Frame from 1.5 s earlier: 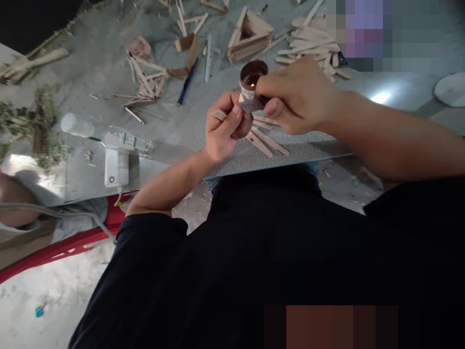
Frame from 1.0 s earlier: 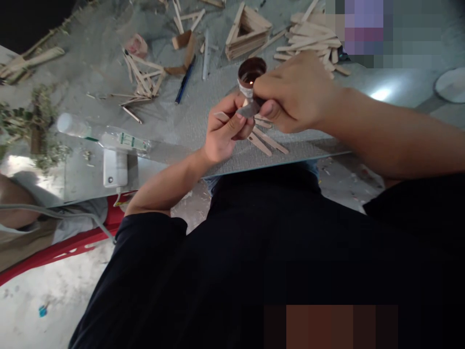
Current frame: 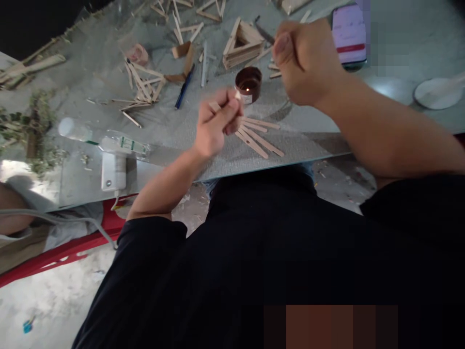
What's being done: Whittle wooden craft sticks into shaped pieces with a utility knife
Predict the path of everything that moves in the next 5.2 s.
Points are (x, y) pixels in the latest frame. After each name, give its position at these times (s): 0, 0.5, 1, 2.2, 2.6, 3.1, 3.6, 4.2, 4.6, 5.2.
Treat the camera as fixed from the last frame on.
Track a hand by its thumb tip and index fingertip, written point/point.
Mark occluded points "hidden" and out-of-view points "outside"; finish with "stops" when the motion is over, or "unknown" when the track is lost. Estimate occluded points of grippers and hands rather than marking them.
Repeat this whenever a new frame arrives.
utility knife: (272, 40) (261, 108) (260, 115) (273, 100) (272, 90) (271, 85) (263, 89) (258, 88) stops
wooden craft stick: (228, 101) (209, 91) (204, 78) (243, 113) (241, 101) (242, 98) (241, 104) (228, 98) stops
left hand: (231, 89)/(232, 113) (218, 90)/(210, 94) (208, 75)/(211, 79) (247, 92)/(246, 116) (246, 94)/(248, 113) (248, 96)/(253, 112) (243, 96)/(246, 102) (227, 87)/(227, 95) stops
right hand: (271, 37)/(268, 64) (249, 124)/(264, 112) (255, 123)/(265, 118) (247, 112)/(249, 106) (242, 104)/(249, 101) (246, 90)/(253, 95) (242, 97)/(248, 94) (240, 99)/(246, 98) (243, 95)/(251, 94) (244, 95)/(251, 94)

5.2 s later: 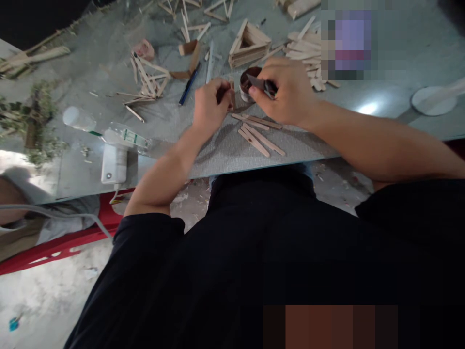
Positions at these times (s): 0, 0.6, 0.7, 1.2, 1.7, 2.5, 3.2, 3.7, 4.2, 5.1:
utility knife: (264, 86) (264, 85) (264, 85) (272, 92) (266, 113) (265, 100) (262, 108) (261, 119) (268, 104) (260, 89)
wooden craft stick: (232, 96) (233, 98) (233, 97) (230, 84) (234, 88) (233, 84) (230, 91) (231, 94) (226, 88) (234, 90)
left hand: (232, 86)/(230, 95) (234, 87)/(230, 94) (234, 86)/(229, 93) (226, 72)/(225, 84) (232, 72)/(231, 90) (231, 73)/(233, 82) (226, 70)/(236, 93) (225, 71)/(237, 97) (223, 71)/(231, 95) (240, 81)/(239, 101)
right hand: (249, 94)/(255, 94) (248, 93)/(256, 94) (248, 93)/(256, 95) (249, 99)/(252, 101) (242, 122)/(244, 113) (242, 111)/(243, 110) (239, 122)/(242, 115) (244, 119)/(247, 115) (243, 115)/(247, 107) (249, 105)/(254, 93)

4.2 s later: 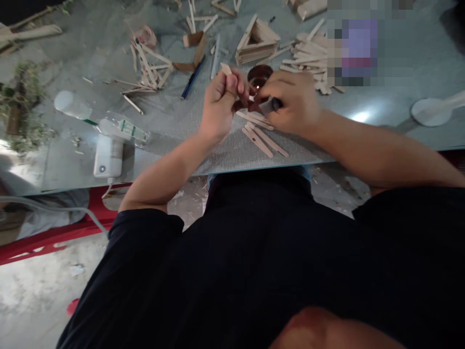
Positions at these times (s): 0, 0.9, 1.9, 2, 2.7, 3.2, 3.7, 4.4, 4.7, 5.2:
utility knife: (275, 103) (269, 87) (258, 100) (258, 101) (260, 91) (258, 97) (258, 102) (257, 105) (257, 106) (256, 102)
wooden craft stick: (234, 83) (242, 86) (247, 101) (248, 100) (251, 89) (247, 89) (247, 95) (246, 99) (244, 101) (246, 96)
left hand: (233, 65)/(239, 91) (250, 77)/(246, 98) (255, 100)/(251, 116) (255, 106)/(253, 120) (257, 96)/(255, 116) (242, 92)/(249, 115) (235, 111)/(251, 117) (255, 105)/(251, 112) stops
right hand: (250, 113)/(253, 105) (258, 102)/(260, 91) (254, 105)/(263, 118) (254, 107)/(262, 119) (262, 94)/(262, 110) (262, 103)/(258, 110) (263, 105)/(257, 112) (251, 111)/(252, 105) (248, 114)/(251, 110) (247, 110)/(257, 108)

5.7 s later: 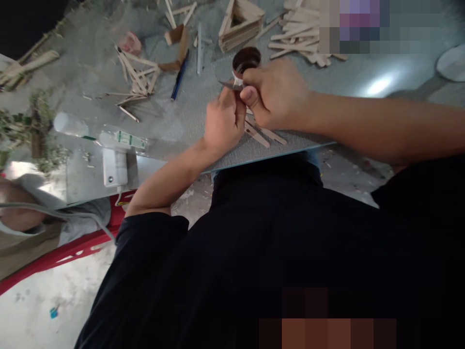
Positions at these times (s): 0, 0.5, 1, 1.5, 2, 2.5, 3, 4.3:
utility knife: (238, 88) (241, 87) (239, 92) (240, 70) (254, 43) (252, 48) (244, 78) (250, 90)
wooden craft stick: (235, 88) (231, 83) (236, 90) (226, 75) (229, 85) (227, 76) (230, 75) (234, 86)
left hand: (241, 89)/(240, 99) (243, 89)/(236, 101) (246, 96)/(235, 108) (224, 67)/(236, 97) (224, 59)/(245, 82) (229, 60)/(245, 87) (233, 64)/(237, 90) (218, 79)/(237, 105)
right hand: (227, 102)/(248, 100) (237, 90)/(243, 93) (230, 111)/(243, 104) (238, 75)/(257, 89) (248, 52)/(258, 69) (247, 57)/(256, 77) (242, 87)/(252, 88) (246, 99)/(249, 78)

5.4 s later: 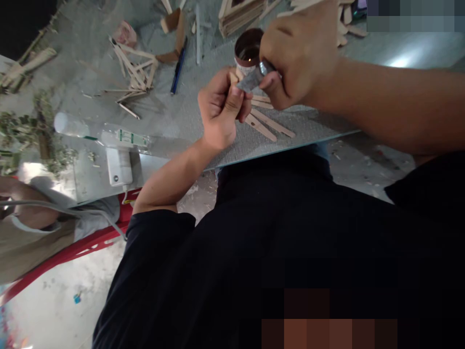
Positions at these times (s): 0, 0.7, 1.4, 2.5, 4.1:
utility knife: (257, 75) (246, 76) (249, 70) (292, 15) (268, 46)
wooden craft stick: (237, 80) (238, 67) (238, 68) (245, 79) (235, 74)
left hand: (228, 68)/(237, 96) (249, 64)/(242, 92) (240, 65)/(251, 94) (232, 51)/(260, 68) (246, 56)/(254, 76)
right hand: (255, 84)/(253, 54) (238, 91)/(255, 60) (245, 81)/(264, 57) (258, 39)/(262, 50) (250, 69)/(248, 68)

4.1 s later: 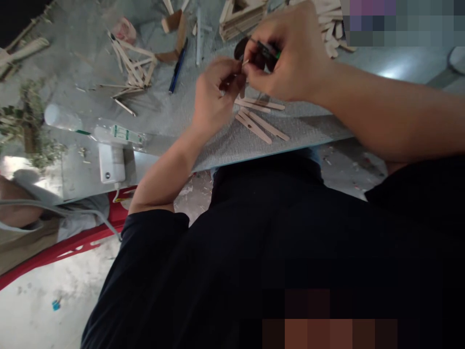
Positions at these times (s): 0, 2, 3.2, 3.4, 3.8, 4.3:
utility knife: (266, 53) (266, 44) (256, 57) (255, 59) (257, 65) (257, 74)
wooden craft stick: (234, 78) (243, 69) (231, 66) (231, 61) (236, 65) (239, 72)
left hand: (245, 61)/(252, 80) (247, 68)/(252, 81) (234, 71)/(239, 94) (233, 68)/(238, 94) (234, 81)/(239, 84) (238, 90)/(242, 88)
right hand: (249, 73)/(247, 73) (243, 63)/(247, 67) (251, 62)/(272, 70) (254, 63)/(273, 71) (255, 68)/(275, 73) (256, 76)/(275, 71)

